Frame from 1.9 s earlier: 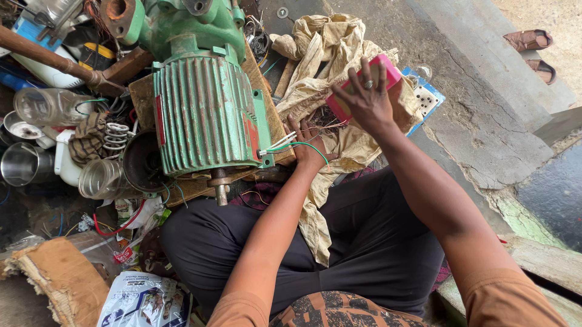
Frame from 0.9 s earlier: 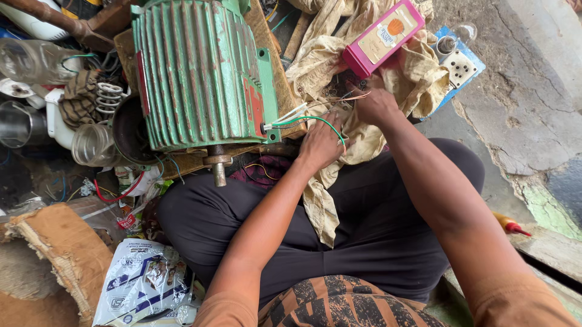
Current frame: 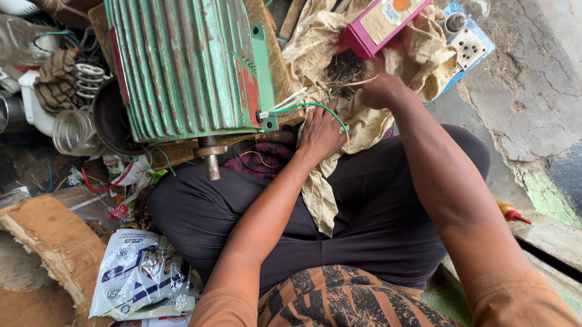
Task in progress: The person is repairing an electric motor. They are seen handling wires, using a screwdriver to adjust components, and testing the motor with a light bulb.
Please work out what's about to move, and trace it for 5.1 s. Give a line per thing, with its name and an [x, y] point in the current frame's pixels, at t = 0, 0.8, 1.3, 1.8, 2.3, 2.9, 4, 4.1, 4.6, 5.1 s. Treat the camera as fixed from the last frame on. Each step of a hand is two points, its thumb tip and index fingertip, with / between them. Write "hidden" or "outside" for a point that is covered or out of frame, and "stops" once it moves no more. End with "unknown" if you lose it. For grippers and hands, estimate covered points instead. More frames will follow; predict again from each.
pile of small metal washers and screws: [345, 70] [345, 70] [345, 70] [350, 62] [346, 55] [348, 57] [344, 65] stops
left hand: [354, 134]/[344, 113] [346, 130]/[352, 130] [353, 91]/[350, 81] [349, 91]/[326, 46] [345, 86]/[337, 63] [333, 72]/[328, 44] [338, 79]/[333, 58] [338, 82]/[333, 59] [339, 81]/[335, 68] [332, 85]/[323, 61]
right hand: [368, 95]/[366, 96] [375, 77]/[363, 68] [377, 82]/[362, 81] [379, 62]/[373, 58] [369, 81]/[352, 73] [371, 80]/[344, 69] [369, 82]/[346, 72] [372, 84]/[344, 76] [365, 77]/[344, 62] [372, 77]/[345, 68]

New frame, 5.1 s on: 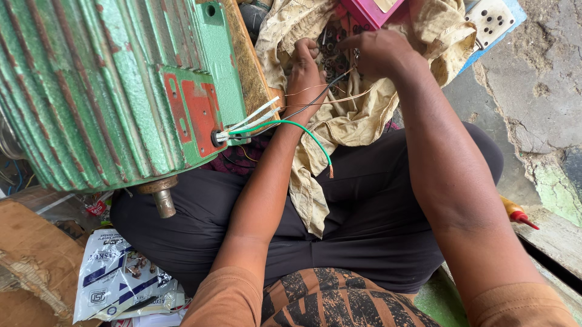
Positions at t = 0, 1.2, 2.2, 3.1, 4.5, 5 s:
left hand: [324, 71]/[312, 43] [336, 76]/[334, 52] [303, 53]/[295, 17] [309, 44]/[284, 14] [319, 47]/[289, 11] [337, 63]/[330, 50]
right hand: [372, 61]/[340, 49] [383, 43]/[365, 34] [363, 43]/[365, 43] [361, 38]/[357, 31] [356, 55]/[340, 59] [370, 42]/[366, 47]

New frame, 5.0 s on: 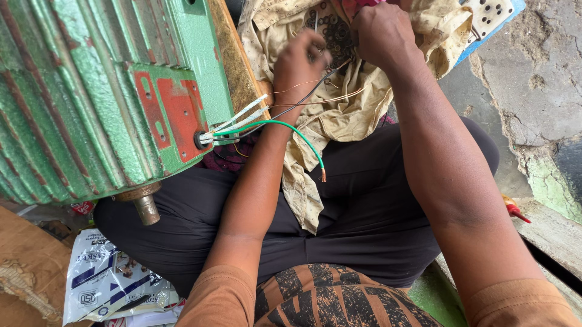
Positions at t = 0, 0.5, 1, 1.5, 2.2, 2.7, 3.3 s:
pile of small metal washers and screws: [334, 38] [323, 43] [323, 43] [323, 43] [313, 48] [310, 48] [315, 49]
left hand: [328, 57]/[321, 44] [321, 88]/[322, 84] [324, 104]/[305, 63] [322, 100]/[325, 73] [320, 102]/[321, 86] [318, 103]/[317, 78] [320, 103]/[318, 74]
right hand: [363, 35]/[358, 39] [353, 44]/[352, 31] [348, 45]/[337, 43] [340, 50]/[333, 39] [327, 54]/[318, 47] [325, 53]/[326, 49] [333, 50]/[327, 43]

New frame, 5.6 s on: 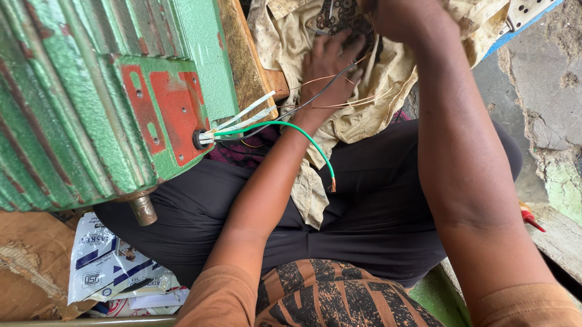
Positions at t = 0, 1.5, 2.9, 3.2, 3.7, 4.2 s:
pile of small metal washers and screws: [342, 20] [339, 38] [341, 36] [336, 40] [341, 45] [338, 45]
left hand: [356, 72]/[357, 37] [358, 83]/[351, 48] [356, 79]/[331, 40] [358, 80]/[345, 48] [365, 95]/[372, 83] [366, 96]/[372, 85]
right hand: [380, 21]/[361, 12] [381, 40]/[370, 35] [369, 24]/[364, 22] [385, 36]/[384, 34] [370, 58]/[364, 50] [356, 58]/[356, 46]

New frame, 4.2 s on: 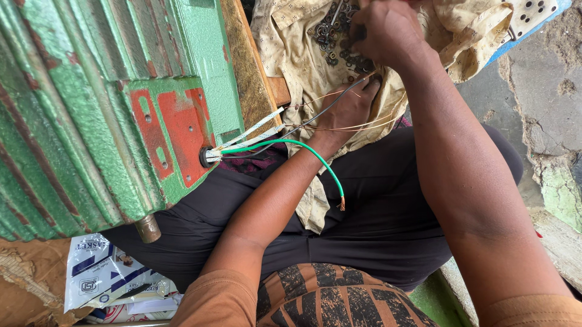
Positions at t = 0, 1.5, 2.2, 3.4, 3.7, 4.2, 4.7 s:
beige cloth: [371, 77] [362, 77] [357, 74] [362, 74] [357, 77] [362, 72] [373, 60]
pile of small metal washers and screws: [339, 37] [347, 25] [345, 19] [345, 19] [349, 14] [359, 12] [372, 5]
left hand: [368, 93]/[375, 81] [335, 53]/[326, 6] [313, 25]/outside [326, 32]/outside [323, 27]/outside [317, 19]/outside [310, 12]/outside
right hand: [359, 51]/[359, 38] [367, 44]/[346, 33] [379, 49]/[363, 29] [378, 43]/outside [369, 63]/[349, 18] [367, 71]/[341, 36] [331, 71]/[346, 22]

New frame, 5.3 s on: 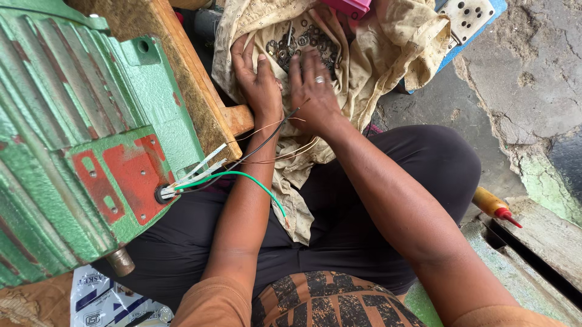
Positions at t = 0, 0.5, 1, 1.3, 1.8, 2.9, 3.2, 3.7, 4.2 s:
pile of small metal washers and screws: [303, 47] [303, 50] [299, 47] [304, 48] [289, 51] [296, 61] stops
left hand: [262, 59]/[246, 38] [263, 58]/[247, 35] [263, 58]/[246, 35] [262, 57]/[245, 36] [261, 61]/[242, 38] [330, 97]/[331, 90] [303, 97]/[307, 95] [316, 94]/[315, 83] [321, 95]/[323, 78]
right hand: [289, 94]/[294, 49] [295, 105]/[295, 63] [303, 94]/[299, 41] [295, 104]/[287, 58] [309, 91]/[307, 42] [374, 46]/[366, 40] [382, 54]/[377, 49] [350, 83]/[342, 79] [347, 102]/[339, 87]

